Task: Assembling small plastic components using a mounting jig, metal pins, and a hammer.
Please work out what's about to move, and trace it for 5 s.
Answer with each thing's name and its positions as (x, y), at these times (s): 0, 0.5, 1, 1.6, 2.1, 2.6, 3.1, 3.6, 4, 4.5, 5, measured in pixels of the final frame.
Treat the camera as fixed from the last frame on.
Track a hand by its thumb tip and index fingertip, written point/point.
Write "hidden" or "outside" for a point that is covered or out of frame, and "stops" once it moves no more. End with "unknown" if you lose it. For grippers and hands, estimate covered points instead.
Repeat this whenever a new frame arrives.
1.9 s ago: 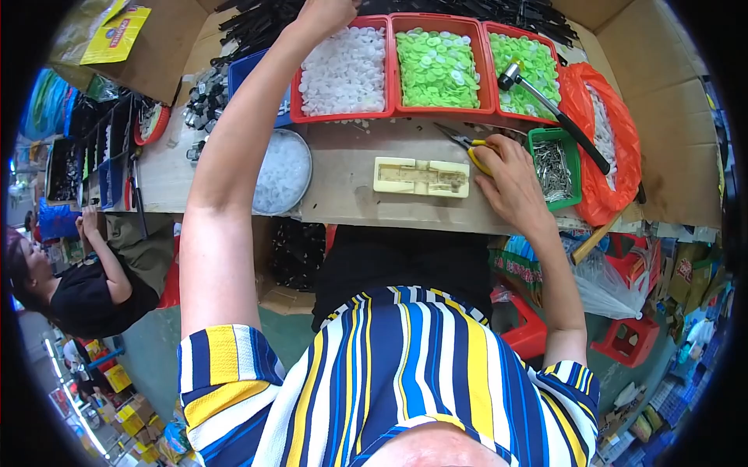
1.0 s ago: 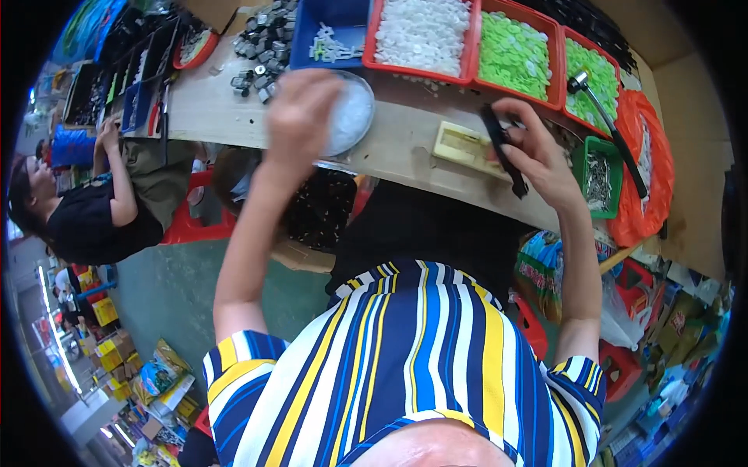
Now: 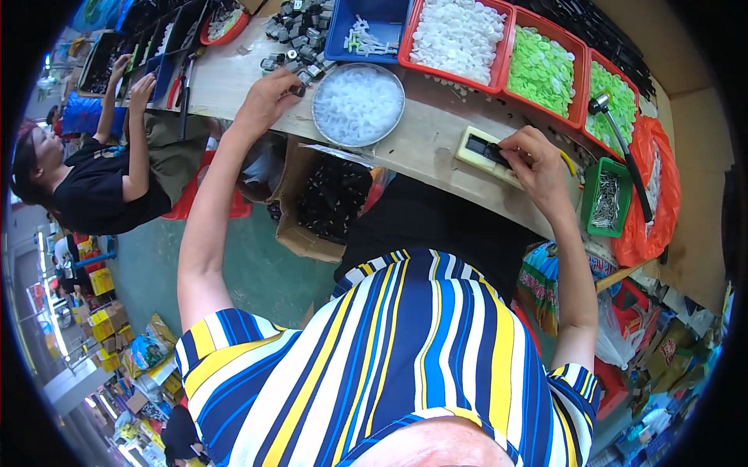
black plastic housing base: (493, 153) (489, 153) (495, 156) (494, 155) (503, 159) (509, 159) stops
small black and silver block: (297, 89) (314, 84) (483, 150) (481, 146) stops
white plastic gear: hidden hidden hidden hidden hidden hidden hidden hidden (467, 24) (514, 115) (515, 120)
thin metal pin: hidden hidden hidden hidden hidden hidden (604, 186) (602, 170) (575, 141) (528, 115) (516, 121)
left hand: (297, 97)/(298, 83) (314, 93)/(314, 71) (487, 143)/(481, 138) (467, 159)/(475, 142) (465, 162)/(474, 146) (450, 16)/(455, 9) (450, 17)/(449, 10) (450, 23)/(455, 15) (466, 22)/(465, 12) (503, 95)/(503, 104) (499, 103)/(503, 113)
right hand: (508, 153)/(508, 147) (502, 156)/(503, 148) (478, 169)/(491, 144) (476, 155)/(483, 142) (534, 166)/(542, 150) (602, 195)/(604, 190) (605, 191)/(607, 187) (602, 174)/(607, 167) (580, 150)/(584, 143) (535, 124)/(536, 114) (518, 126)/(522, 118)

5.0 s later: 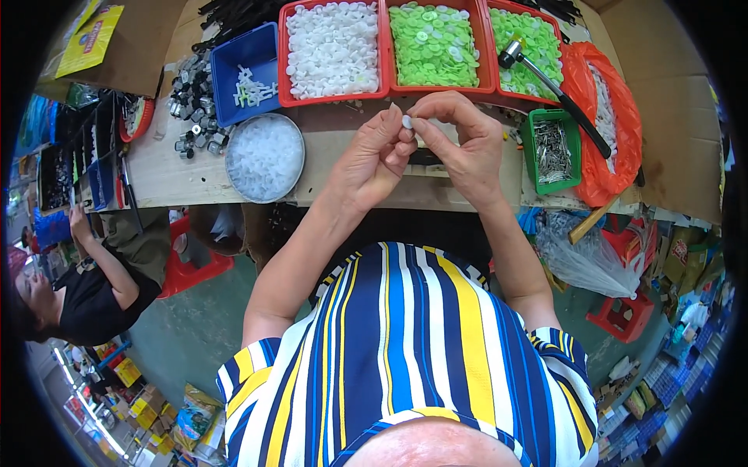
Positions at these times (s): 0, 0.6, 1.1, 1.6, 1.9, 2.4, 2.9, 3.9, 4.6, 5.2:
white plastic gear: (407, 121) (410, 150) (400, 157) stops
thin metal pin: (410, 120) (409, 150) (402, 156) (402, 154) (401, 155) hidden hidden hidden hidden hidden
pale green plastic gear: hidden hidden hidden hidden hidden hidden hidden (463, 106) (448, 141) (405, 155)
thin metal pin: hidden hidden hidden hidden hidden hidden hidden (470, 109) (448, 139) (407, 155)
left hand: (388, 108)/(396, 115) (414, 162)/(406, 142) (393, 182)/(390, 159) (398, 183)/(406, 161) (398, 182)/(406, 162) (401, 179)/(404, 162) (438, 65)/(444, 55) (458, 107)/(454, 106) (442, 150)/(435, 132) (401, 174)/(401, 156)
right hand: (415, 125)/(417, 114) (420, 153)/(422, 145) (413, 155)/(415, 148) (417, 154)/(419, 148) (415, 154)/(417, 147) (450, 150)/(453, 143) (545, 142)/(546, 136) (475, 111)/(477, 101) (456, 142)/(456, 131) (420, 161)/(423, 156)

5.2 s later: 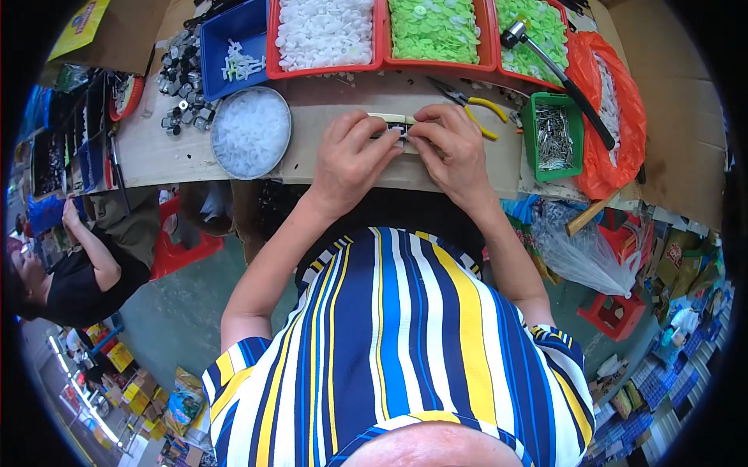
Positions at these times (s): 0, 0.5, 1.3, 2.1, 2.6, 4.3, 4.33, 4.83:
bright green plastic gear: hidden hidden hidden hidden (500, 43) (446, 143) (446, 142) (432, 148)
thin metal pin: hidden hidden hidden hidden hidden (447, 143) (446, 142) (433, 148)
black-handled hammer: (563, 79) (563, 79) (563, 79) (565, 78) (592, 124) (591, 131) stops
left hand: (393, 152)/(393, 132) (395, 158)/(400, 138) (491, 4)/(490, 5) (511, 7)/outside (501, 40)/(496, 37) (437, 145)/(445, 137) (435, 144)/(443, 135) (421, 153)/(426, 139)
right hand: (414, 139)/(417, 133) (417, 143)/(415, 133) (543, 132)/(546, 126) (568, 91)/(575, 80) (590, 143)/(599, 139) (447, 150)/(445, 155) (448, 148)/(446, 153) (441, 152)/(443, 140)

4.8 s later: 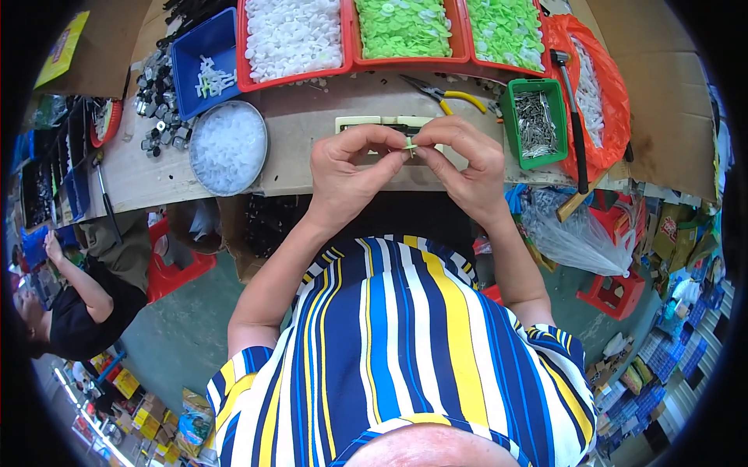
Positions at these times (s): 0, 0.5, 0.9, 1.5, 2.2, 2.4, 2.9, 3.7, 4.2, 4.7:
bright green plastic gear: (410, 147) (393, 148) (392, 131) (391, 140) (392, 137) (393, 126) (386, 135) stops
thin metal pin: (411, 147) (395, 148) (395, 131) (393, 139) (395, 137) (395, 126) (388, 135) (384, 135) hidden hidden
left hand: (400, 153)/(403, 138) (398, 163)/(393, 136) (389, 157)/(383, 122) (379, 147)/(380, 136) (389, 152)/(388, 127) (383, 153)/(379, 128) (385, 161)/(389, 142) (381, 162)/(387, 143) (377, 159)/(383, 140) (331, 132)/(331, 114)
right hand: (419, 150)/(420, 138) (406, 152)/(405, 142) (404, 143)/(403, 134) (405, 143)/(403, 133) (405, 144)/(405, 133) (406, 135)/(406, 128) (404, 133)/(404, 126) (400, 141)/(392, 127) (475, 114)/(467, 99) (590, 113)/(590, 103)

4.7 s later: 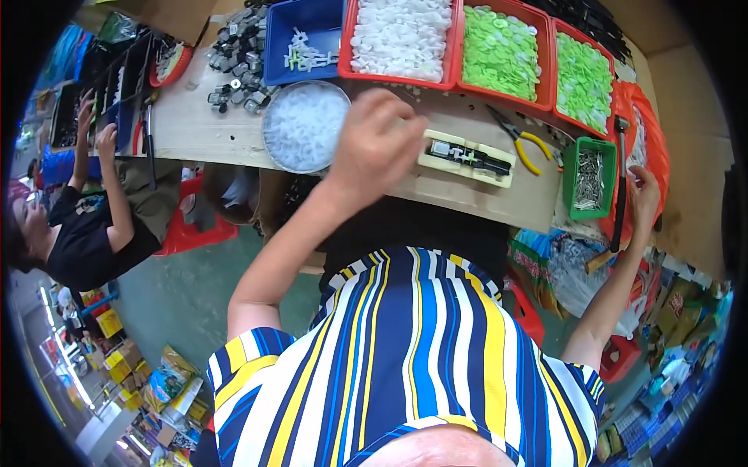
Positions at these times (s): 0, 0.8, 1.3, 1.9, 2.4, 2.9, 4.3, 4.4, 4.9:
thin white plastic rod: hidden hidden (312, 25) (302, 8) (279, 47) (297, 106) (413, 154) (428, 156) (450, 156)
white plastic cylinder: hidden hidden hidden hidden hidden hidden (455, 163) (465, 163) (473, 163)
left hand: (415, 139)/(422, 122) (311, 47)/(309, 41) (302, 26)/(299, 23) (299, 8)/(300, 10) (275, 51)/(271, 52) (295, 109)/(289, 107) (388, 140)/(395, 139) (407, 140)/(413, 140) (440, 135)/(444, 143)
right hand: (632, 177)/(635, 168) (640, 165)/(645, 159) (627, 174)/(631, 169) (635, 168)/(639, 164) (641, 159)/(643, 154) (640, 160)/(643, 150) (471, 169)/(470, 149) (477, 171)/(479, 154) (482, 181)/(484, 160)

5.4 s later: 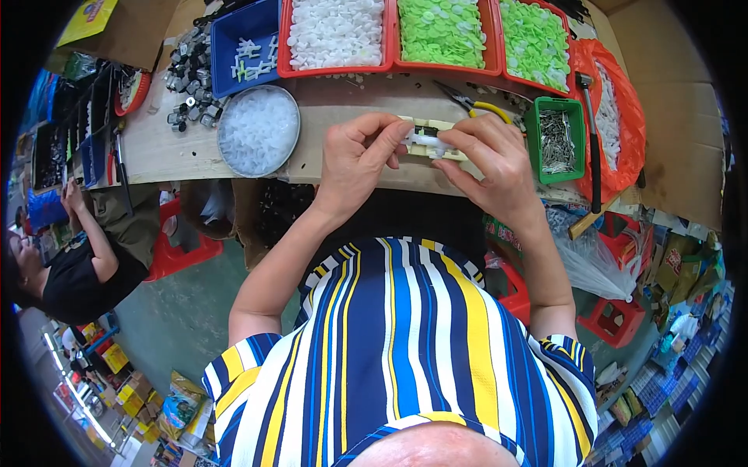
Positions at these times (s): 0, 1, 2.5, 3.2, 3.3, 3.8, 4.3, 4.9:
black-handled hammer: (593, 135) (593, 135) (593, 135) (593, 135) (593, 135) (593, 135) (593, 135) (611, 140)
white plastic cylinder: (431, 142) (444, 137) (449, 137) hidden hidden hidden hidden hidden
black plastic housing cover: hidden hidden hidden (438, 131) (437, 133) (411, 133) (424, 135) (430, 134)
left hand: (407, 127)/(409, 130) (409, 136)/(410, 123) (405, 110)/(401, 76) (417, 137)/(426, 107) (406, 133)/(411, 96) (361, 117)/(358, 91) (406, 151)/(416, 133) (409, 148)/(417, 130)
right hand: (445, 163)/(448, 139) (459, 155)/(460, 134) outside (458, 145)/(457, 119) (451, 148)/(452, 124) (423, 146)/(425, 125) (525, 102)/(529, 90) (595, 116)/(600, 115)

